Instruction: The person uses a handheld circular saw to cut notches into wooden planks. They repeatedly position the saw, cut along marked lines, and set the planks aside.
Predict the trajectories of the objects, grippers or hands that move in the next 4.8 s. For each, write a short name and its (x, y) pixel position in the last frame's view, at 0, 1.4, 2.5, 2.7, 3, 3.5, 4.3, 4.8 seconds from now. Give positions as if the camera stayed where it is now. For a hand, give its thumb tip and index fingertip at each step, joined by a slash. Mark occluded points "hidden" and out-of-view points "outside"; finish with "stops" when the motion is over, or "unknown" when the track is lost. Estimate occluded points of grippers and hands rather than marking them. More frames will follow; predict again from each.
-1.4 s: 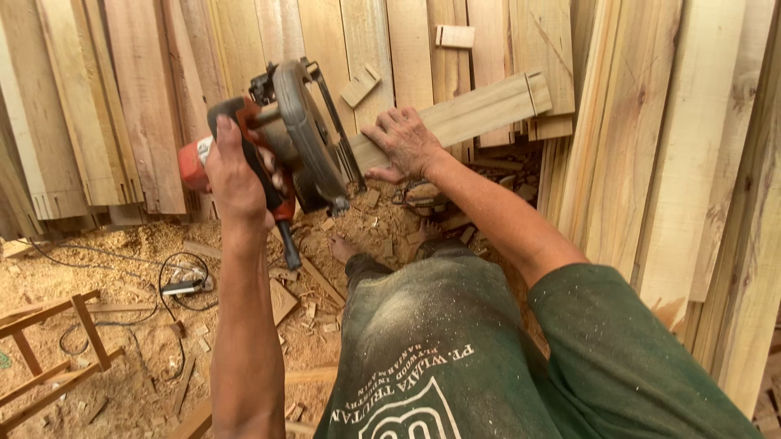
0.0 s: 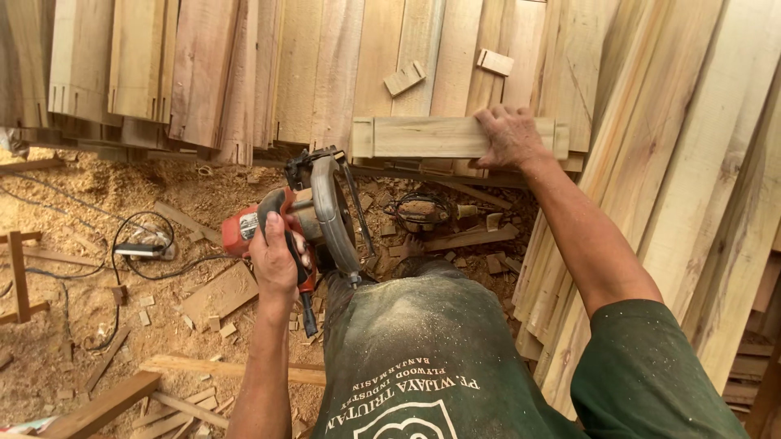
red and grey circular saw: (305, 226) (315, 213) (311, 218) (311, 217) stops
short pale wooden plank: (459, 137) (513, 180) (516, 146) (508, 147) (515, 127) (521, 71) stops
small pinkish wood offcut: (494, 62) (494, 62) (494, 62) (494, 62) (494, 62) (494, 62) (494, 62) (508, 27)
left hand: (268, 216)/(289, 204) (278, 201)/(291, 189) (272, 213)/(285, 210) (270, 208)/(276, 199) (271, 205)/(284, 197) (267, 209)/(283, 210) stops
right hand: (471, 171)/(479, 118) (475, 203)/(505, 202) (484, 204)/(518, 198) (485, 238)/(491, 257) (488, 204)/(473, 205) (472, 170)/(474, 174) (473, 160)/(462, 171) (473, 150)/(464, 164)

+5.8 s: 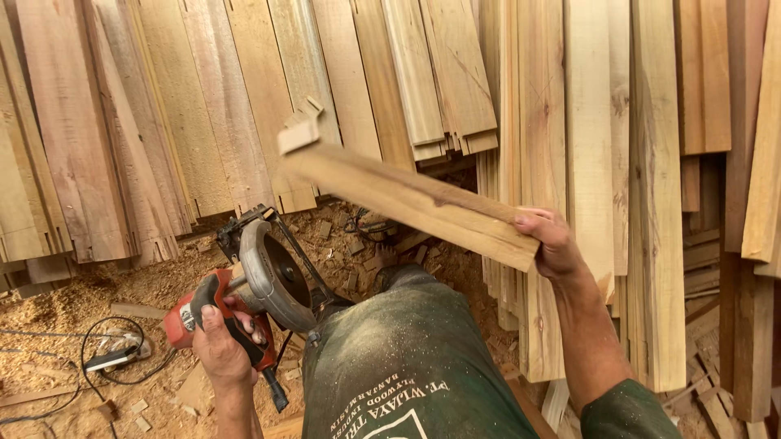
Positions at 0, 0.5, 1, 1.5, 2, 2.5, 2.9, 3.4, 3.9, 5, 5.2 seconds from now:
red and grey circular saw: (250, 288) (250, 292) (250, 293) (247, 295) (251, 291) (255, 296) (254, 288) (264, 266) (282, 237) (283, 230) (282, 228)
short wooden plank with dark grain streak: (409, 201) (384, 157) (386, 151) (383, 155) (383, 155) (383, 155) (392, 158) (397, 157) (412, 155) stops
small pinkish wood offcut: (298, 137) (261, 189) (262, 184) (262, 184) (270, 190) hidden hidden hidden hidden hidden hidden
left hand: (205, 308)/(216, 282) (213, 312)/(223, 287) (212, 310)/(227, 288) (214, 311)/(234, 292) (221, 312)/(242, 296) (223, 313)/(245, 300) (220, 305)/(246, 285) (229, 283)/(260, 273) (240, 242)/(271, 242) (246, 232)/(271, 241) (245, 231)/(270, 240)
right hand: (518, 219)/(511, 230) (467, 112)/(492, 107) (321, 194)/(322, 143) (299, 135)/(298, 108) (282, 204)/(255, 165) unknown

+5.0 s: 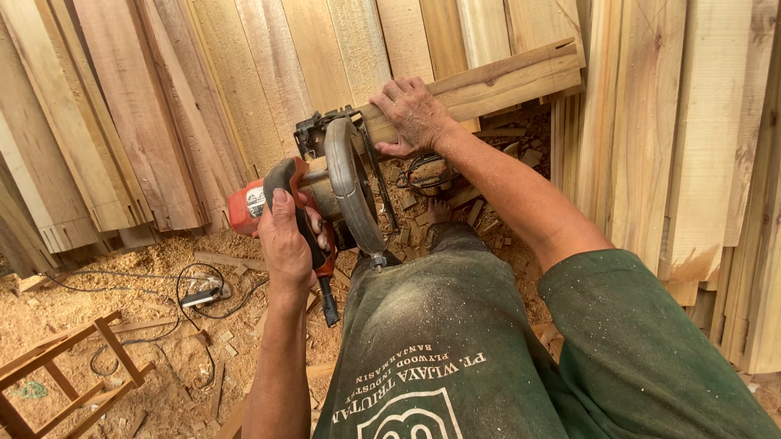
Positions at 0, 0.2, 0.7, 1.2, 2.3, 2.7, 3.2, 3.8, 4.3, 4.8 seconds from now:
red and grey circular saw: (315, 189) (314, 186) (315, 182) (312, 179) (307, 163) (305, 152) (300, 137) (294, 111) (276, 111) (286, 225)
left hand: (276, 191)/(304, 200) (275, 190)/(303, 199) (275, 185)/(304, 195) (274, 182)/(302, 191) (267, 163)/(296, 176) (264, 153)/(295, 167) (258, 133)/(291, 149) (246, 98)/(282, 121) (216, 101)/(262, 120) (235, 241)/(274, 222)

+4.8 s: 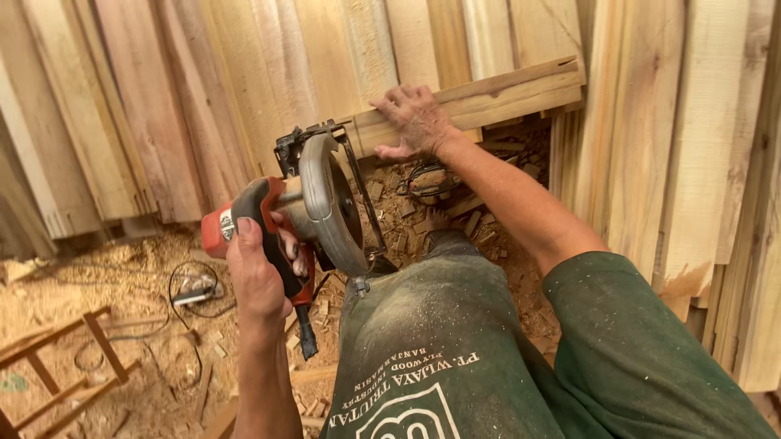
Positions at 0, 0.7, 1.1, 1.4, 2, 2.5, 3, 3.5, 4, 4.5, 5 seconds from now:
red and grey circular saw: (289, 210) (299, 254) (330, 220) (342, 199) (345, 186) (343, 177) (341, 157) (337, 132) (317, 121) (262, 254) (267, 293)
short wooden plank with dark grain streak: (461, 106) (469, 116) (477, 111) (481, 113) (484, 111) (482, 112) (483, 112) (482, 110) (476, 116) (468, 118) (458, 120)
left hand: (239, 220)/(277, 207) (260, 268)/(293, 259) (294, 221)/(325, 215) (303, 198)/(333, 204) (306, 188)/(332, 200) (306, 178)/(330, 190) (301, 153)/(327, 169) (294, 120)/(322, 138) (270, 104)/(304, 123) (215, 277)/(250, 252) (228, 310)/(264, 293)
right hand: (376, 153)/(378, 103) (362, 165)/(360, 114) (396, 153)/(406, 107) (397, 154)/(404, 109) (399, 155)/(403, 108) (399, 155)/(403, 108) (402, 155)/(405, 109) (406, 155)/(407, 108) (403, 153)/(407, 107) (364, 174)/(356, 120) (382, 89)/(408, 46)

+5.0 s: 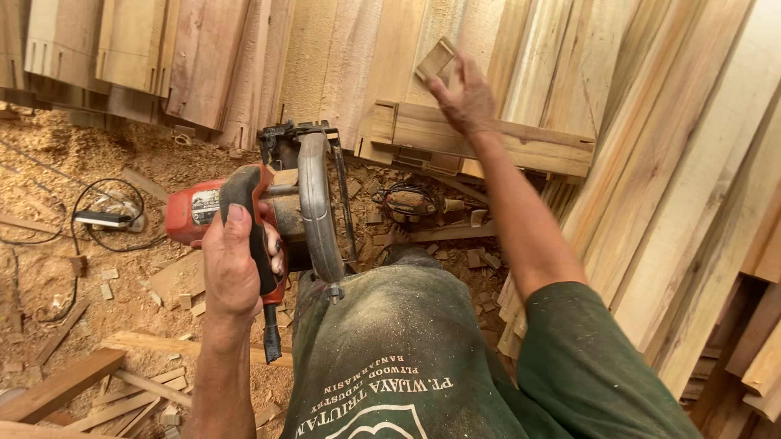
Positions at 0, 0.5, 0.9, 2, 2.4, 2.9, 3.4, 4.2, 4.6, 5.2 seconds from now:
red and grey circular saw: (276, 207) (289, 206) (318, 208) (383, 185) (384, 177) (384, 174) (382, 168) (383, 158) (385, 150) (387, 134)
short wooden plank with dark grain streak: (481, 138) (486, 113) (476, 139) (501, 137) stops
left hand: (234, 205)/(269, 208) (244, 205)/(277, 202) (275, 207)/(305, 196) (350, 173)/(367, 183) (352, 166)/(366, 180) (352, 162)/(366, 179) (352, 155)/(368, 171) (352, 144)/(366, 163) (353, 137)/(366, 154) (354, 117)/(366, 141)
right hand: (430, 80)/(464, 57) (475, 136)/(510, 112) (423, 173)/(429, 120) (408, 159)/(424, 114) (409, 159)/(425, 114) (410, 158)/(426, 115) stops

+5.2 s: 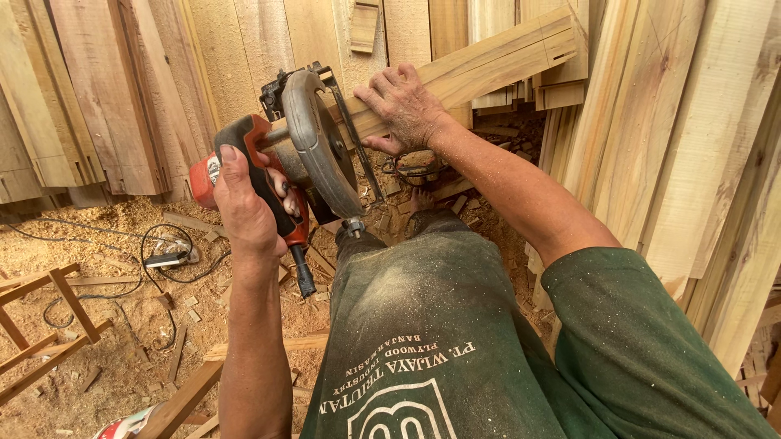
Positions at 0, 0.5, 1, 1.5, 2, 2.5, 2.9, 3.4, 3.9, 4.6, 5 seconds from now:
red and grey circular saw: (279, 146) (273, 135) (263, 105) (266, 156) (298, 189) (283, 155) (273, 129) (231, 108) (217, 243) (228, 275) (244, 267)
left hand: (224, 148)/(264, 160) (214, 134)/(257, 146) (199, 89)/(244, 103) (203, 158)/(252, 164) (249, 192)/(284, 199) (226, 153)/(267, 166) (212, 119)/(256, 130) (158, 96)/(219, 109) (147, 266)/(189, 231) (175, 297)/(219, 277) (192, 289)/(235, 268)
right hand: (363, 142)/(363, 90) (366, 143)/(363, 88) (368, 142)/(364, 87) (366, 142)/(364, 90) (364, 143)/(363, 90) (366, 142)/(364, 90) (366, 141)/(364, 88) (366, 147)/(363, 96) (356, 127)/(338, 99) (421, 95)/(447, 43) (431, 127)/(441, 114)

